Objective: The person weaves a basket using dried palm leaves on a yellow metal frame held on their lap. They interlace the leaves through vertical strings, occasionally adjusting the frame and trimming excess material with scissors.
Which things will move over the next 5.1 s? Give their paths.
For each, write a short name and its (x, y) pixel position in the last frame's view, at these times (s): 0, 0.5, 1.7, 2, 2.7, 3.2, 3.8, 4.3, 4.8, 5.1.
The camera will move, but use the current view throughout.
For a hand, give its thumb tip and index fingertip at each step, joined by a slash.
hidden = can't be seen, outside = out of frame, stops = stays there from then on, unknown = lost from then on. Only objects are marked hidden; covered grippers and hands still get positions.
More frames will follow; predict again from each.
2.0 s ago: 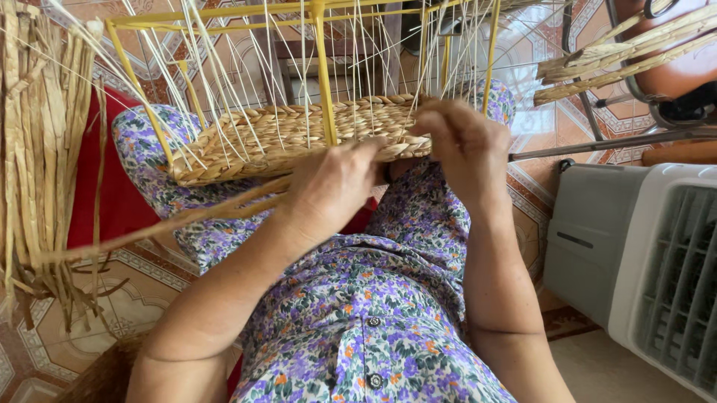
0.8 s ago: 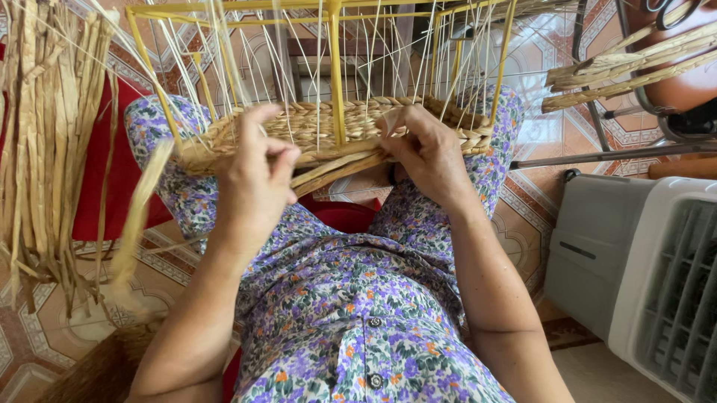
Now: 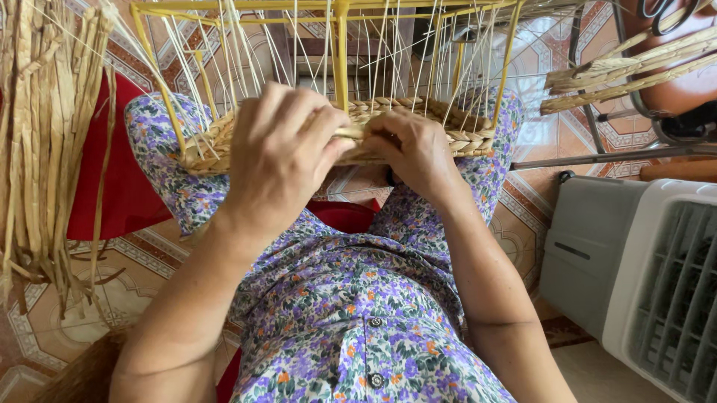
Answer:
yellow-framed woven basket: (334, 96) (335, 95) (337, 95) (331, 94) (343, 96) (347, 88) (345, 88) (357, 92) stops
thin dried palm leaf strip: (336, 132) (279, 126) (326, 147) (225, 116) (262, 47) (318, 103) (212, 193) (213, 166) (163, 186) (224, 57)
left hand: (356, 141)/(332, 127) (366, 103)/(365, 108) (322, 151)/(322, 141) (343, 167)/(336, 143) (347, 103)/(342, 76) (269, 158)/(276, 160) (149, 173)/(167, 173) (355, 219)/(338, 157) (316, 147)/(301, 134) (350, 120)/(353, 120)
right hand: (367, 142)/(373, 132) (388, 129)/(384, 123) (353, 156)/(350, 133) (360, 132)/(362, 120) (360, 131)/(365, 135) (407, 126)/(400, 105) (519, 139)/(524, 123) (428, 131)/(423, 119) (353, 137)/(355, 123) (367, 131)/(367, 122)

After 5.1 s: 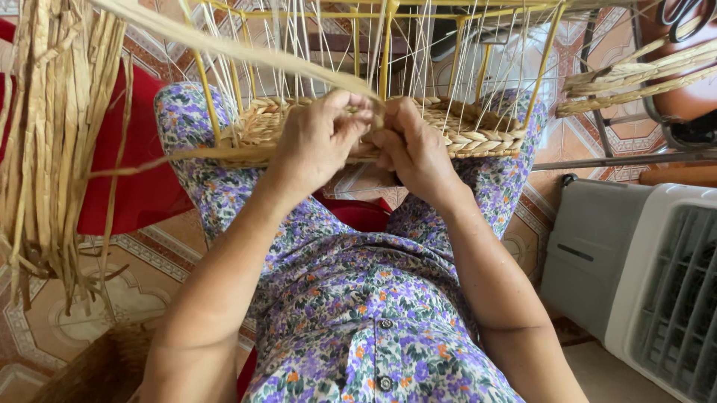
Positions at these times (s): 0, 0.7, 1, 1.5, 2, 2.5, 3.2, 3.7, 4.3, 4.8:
yellow-framed woven basket: (372, 90) (369, 88) (367, 86) (370, 90) (370, 92) (373, 89) (371, 94) (367, 94) (360, 98) (362, 97)
thin dried palm leaf strip: (241, 50) (218, 178) (206, 184) (236, 85) (154, 95) (236, 80) (342, 59) (193, 165) (237, 65) (118, 184)
left hand: (364, 118)/(367, 119) (312, 158)/(309, 144) (316, 159)/(334, 143) (331, 128)/(344, 105) (318, 157)/(283, 121) (304, 161)/(318, 139) (313, 109)/(313, 112) (281, 161)/(293, 146) (298, 113)/(297, 112) (254, 149)/(236, 128)
right hand: (380, 130)/(380, 121) (358, 127)/(356, 123) (378, 117)/(373, 106) (356, 133)/(355, 124) (334, 141)/(331, 136) (346, 119)/(347, 109) (337, 135)/(336, 126) (327, 135)/(324, 128) (317, 136)/(318, 131) (302, 148)/(298, 138)

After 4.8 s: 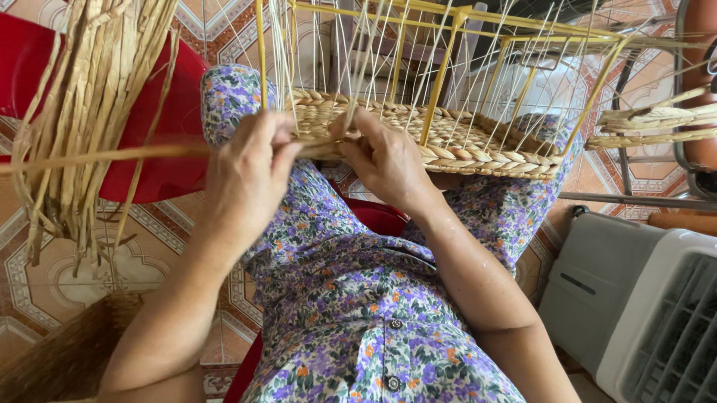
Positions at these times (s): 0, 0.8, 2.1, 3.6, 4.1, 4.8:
yellow-framed woven basket: (419, 98) (418, 99) (442, 97) (449, 114) (451, 111) (447, 125)
long dried palm leaf strip: hidden hidden hidden hidden (84, 48) (208, 141)
thin dried palm leaf strip: (157, 151) (267, 56) (226, 143) (245, 132) stops
left hand: (305, 136)/(293, 113) (321, 126)/(310, 125) (280, 141)/(282, 129) (152, 67)/(119, 50) (96, 16)/(89, 14) (315, 155)/(318, 121)
right hand: (346, 141)/(344, 130) (336, 128)/(338, 122) (572, 156)/(564, 145) (590, 167)/(574, 159) (591, 166)/(578, 159) (503, 203)/(528, 160)

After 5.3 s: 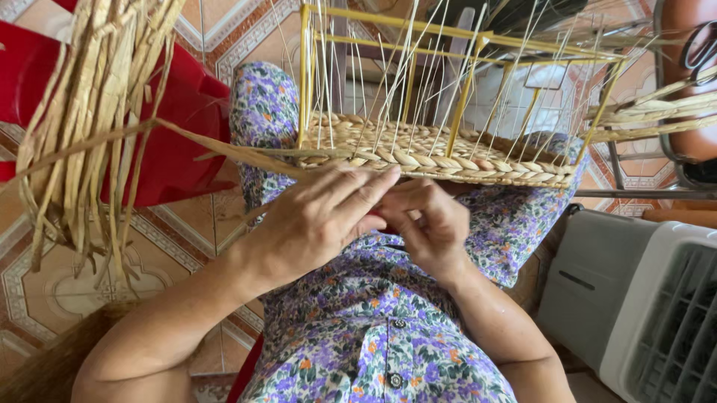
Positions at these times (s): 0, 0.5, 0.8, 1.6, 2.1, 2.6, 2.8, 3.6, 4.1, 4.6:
yellow-framed woven basket: (443, 114) (442, 117) (444, 115) (454, 103) (454, 103) (454, 103) (444, 92) (426, 100) stops
black-handled scissors: (701, 52) hidden hidden hidden hidden hidden hidden (713, 14) outside (514, 256)
long dried palm leaf strip: (230, 151) (209, 187) (208, 212) (323, 221) (378, 280) (372, 266) (413, 220) (424, 209) (452, 160) (457, 221)
left hand: (374, 226)/(381, 179) (356, 170)/(354, 157) (351, 162)/(360, 148) (425, 232)/(421, 217) (425, 290)/(409, 305) (433, 256)/(422, 279) (432, 227)/(426, 248) (420, 216)/(432, 212) (449, 171)/(462, 163) (469, 226)/(477, 218)
right hand: (387, 206)/(394, 203) (369, 154)/(371, 141) (384, 180)/(396, 158) (438, 240)/(462, 191) (477, 302)/(463, 318) (478, 264)/(457, 290) (593, 173)/(554, 174) (681, 19)/(707, 16) outside (483, 298)/(497, 231)

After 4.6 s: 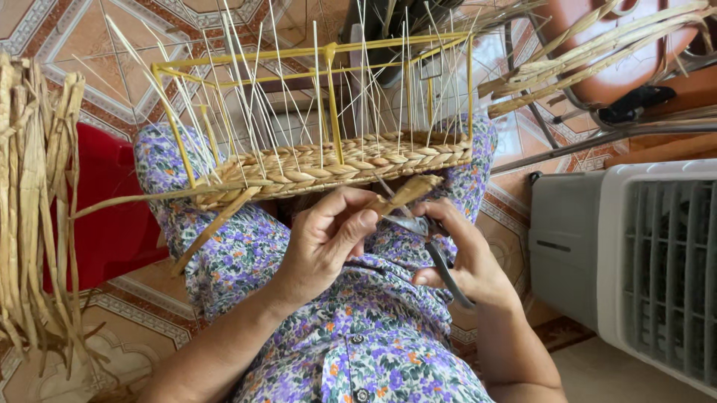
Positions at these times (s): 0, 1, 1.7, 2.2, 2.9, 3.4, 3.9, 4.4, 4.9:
black-handled scissors: (426, 233) (452, 240) (598, 104) (623, 35) (563, 82) stops
long dried palm leaf strip: (364, 215) (428, 212) (333, 204) (257, 212) (125, 227) (93, 271) (85, 267) (94, 266) (165, 228)
thin dried palm leaf strip: (151, 197) (151, 197) (151, 197) (151, 197) (151, 197) (151, 197) (151, 197) (151, 197) (176, 175)
left hand: (373, 217)/(384, 207) (435, 220)/(437, 211) (337, 211)/(350, 210) (143, 195)/(137, 178) (198, 195)/(181, 184) (235, 193)/(222, 188) (251, 198)/(241, 192) (227, 216)/(228, 191) (159, 195)/(139, 191)
right hand: (416, 281)/(419, 213) (439, 281)/(444, 223) (569, 112)/(594, 96) (613, 44)/(641, 25) (421, 150)/(409, 156) (260, 190)/(260, 186) (267, 220)/(265, 216) (246, 161)/(251, 158) (231, 186)/(229, 177)

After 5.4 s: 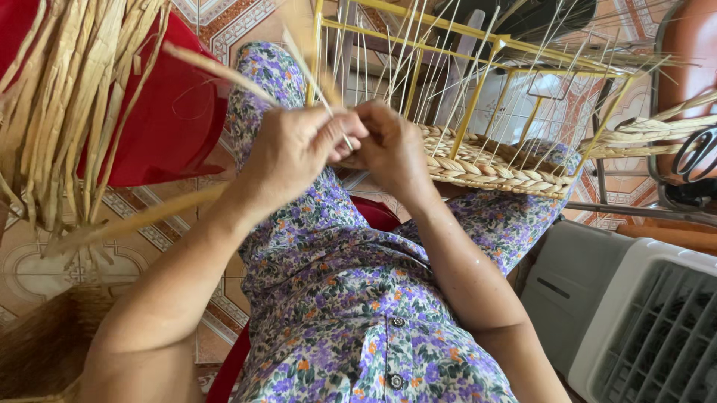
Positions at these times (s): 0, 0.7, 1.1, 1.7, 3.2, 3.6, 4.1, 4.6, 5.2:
long dried palm leaf strip: (179, 205) (144, 193) (287, 50) (148, 58) (200, 167) (239, 163) (267, 169) (280, 175) (271, 162)
thin dried palm leaf strip: (235, 78) (233, 121) (213, 102) (177, 136) (318, 50) (329, 54) (314, 53) (298, 68) (261, 112)
left hand: (350, 121)/(353, 127) (298, 146)/(314, 134) (321, 122)/(315, 122) (311, 126)/(293, 96) (295, 129)/(283, 135) (283, 110)/(284, 113) (315, 109)/(333, 98) (287, 101)/(297, 103) (217, 87)/(215, 83)
right hand: (353, 132)/(352, 120) (350, 130)/(352, 119) (338, 133)/(345, 120) (330, 134)/(329, 121) (325, 118)/(334, 104) (329, 120)/(337, 104) (327, 116)/(339, 105) (323, 120)/(317, 118) (364, 106)/(352, 94)

